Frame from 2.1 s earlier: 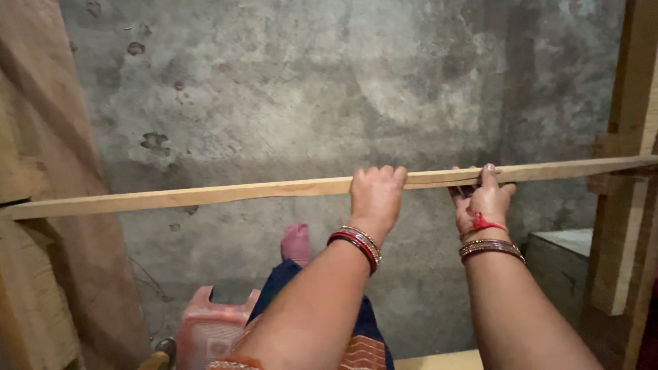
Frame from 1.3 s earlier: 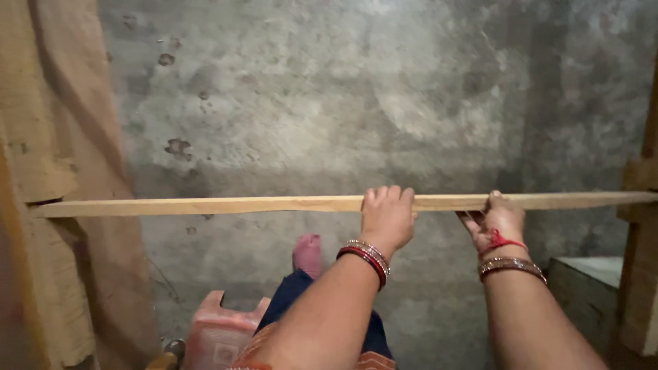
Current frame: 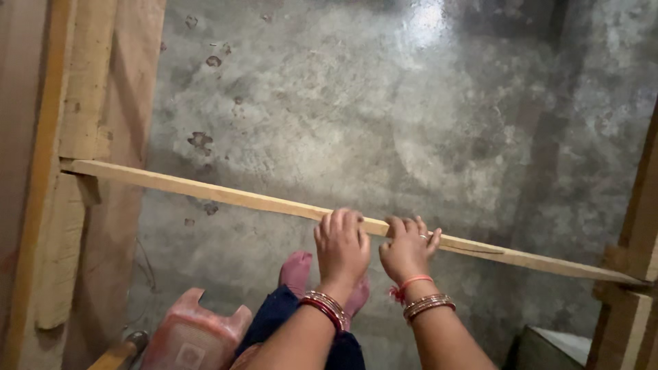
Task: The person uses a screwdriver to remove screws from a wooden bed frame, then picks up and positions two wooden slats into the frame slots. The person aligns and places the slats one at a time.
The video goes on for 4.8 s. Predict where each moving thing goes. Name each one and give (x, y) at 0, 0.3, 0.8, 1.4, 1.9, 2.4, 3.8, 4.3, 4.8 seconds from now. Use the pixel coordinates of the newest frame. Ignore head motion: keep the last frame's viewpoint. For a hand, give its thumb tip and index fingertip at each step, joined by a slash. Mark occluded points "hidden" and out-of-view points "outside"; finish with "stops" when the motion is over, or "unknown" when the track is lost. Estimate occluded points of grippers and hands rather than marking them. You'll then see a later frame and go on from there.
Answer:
long wooden slat: (344, 219) (340, 218) (344, 220) (347, 223) (347, 221) (340, 216) (328, 207) (332, 211) (334, 209)
left hand: (362, 231)/(358, 219) (350, 234)/(358, 212) (354, 247)/(360, 209) (367, 246)/(362, 209) (365, 247)/(366, 217) (266, 204)/(270, 200) (251, 197)/(256, 192) (232, 194)/(238, 177) (223, 181)/(237, 183)
right hand: (391, 241)/(396, 216) (384, 239)/(386, 222) (382, 249)/(398, 216) (385, 253)/(397, 219) (388, 255)/(402, 220) (397, 247)/(413, 220) (323, 217)/(326, 205) (316, 212)/(316, 200) (288, 214)/(305, 200)

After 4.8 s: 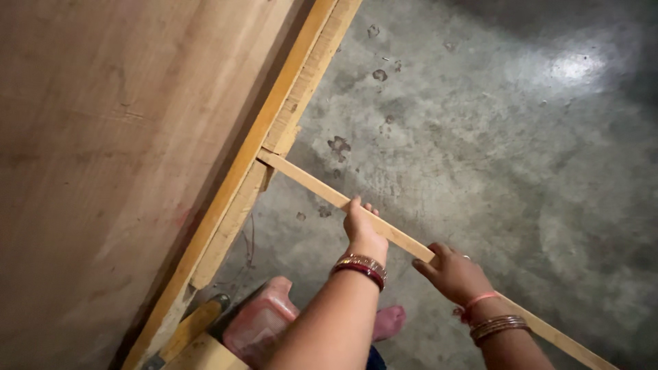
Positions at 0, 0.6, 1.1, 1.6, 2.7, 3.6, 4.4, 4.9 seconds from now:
long wooden slat: (463, 277) (456, 277) (445, 270) (466, 295) (465, 300) (489, 313) (503, 317) (515, 325)
left hand: (354, 197)/(360, 201) (360, 199)/(344, 212) (393, 231)/(380, 214) (386, 253)/(396, 242) (381, 257)/(393, 243) (401, 257)/(395, 239) (465, 301)/(458, 278) (466, 300)/(461, 278)
right hand: (415, 263)/(430, 252) (406, 257)/(417, 241) (405, 276)/(421, 245) (422, 272)/(424, 255) (415, 271)/(414, 256) (468, 311)/(477, 300) (486, 307)/(482, 296) (563, 357)/(558, 335)

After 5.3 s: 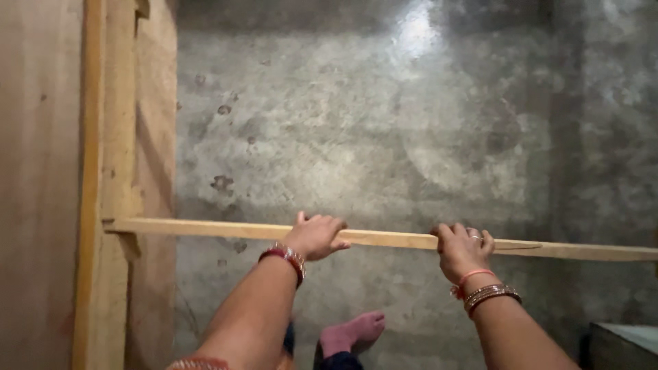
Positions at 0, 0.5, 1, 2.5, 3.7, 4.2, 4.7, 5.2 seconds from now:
long wooden slat: (406, 241) (407, 232) (424, 232) (437, 232) (381, 223) (381, 223) (378, 222) (378, 218)
left hand: (349, 247)/(342, 230) (444, 235)/(440, 227) (443, 237)/(443, 226) (478, 236)/(478, 222) (496, 219)/(489, 232) (568, 234)/(544, 213) (516, 248)/(513, 215) (442, 228)/(444, 194)
right hand: (445, 244)/(431, 236) (450, 242)/(447, 220) (502, 225)/(499, 222) (531, 236)/(525, 229) (570, 218)/(552, 228) (579, 228)/(531, 220) (559, 213)/(571, 200) (511, 209)/(512, 208)

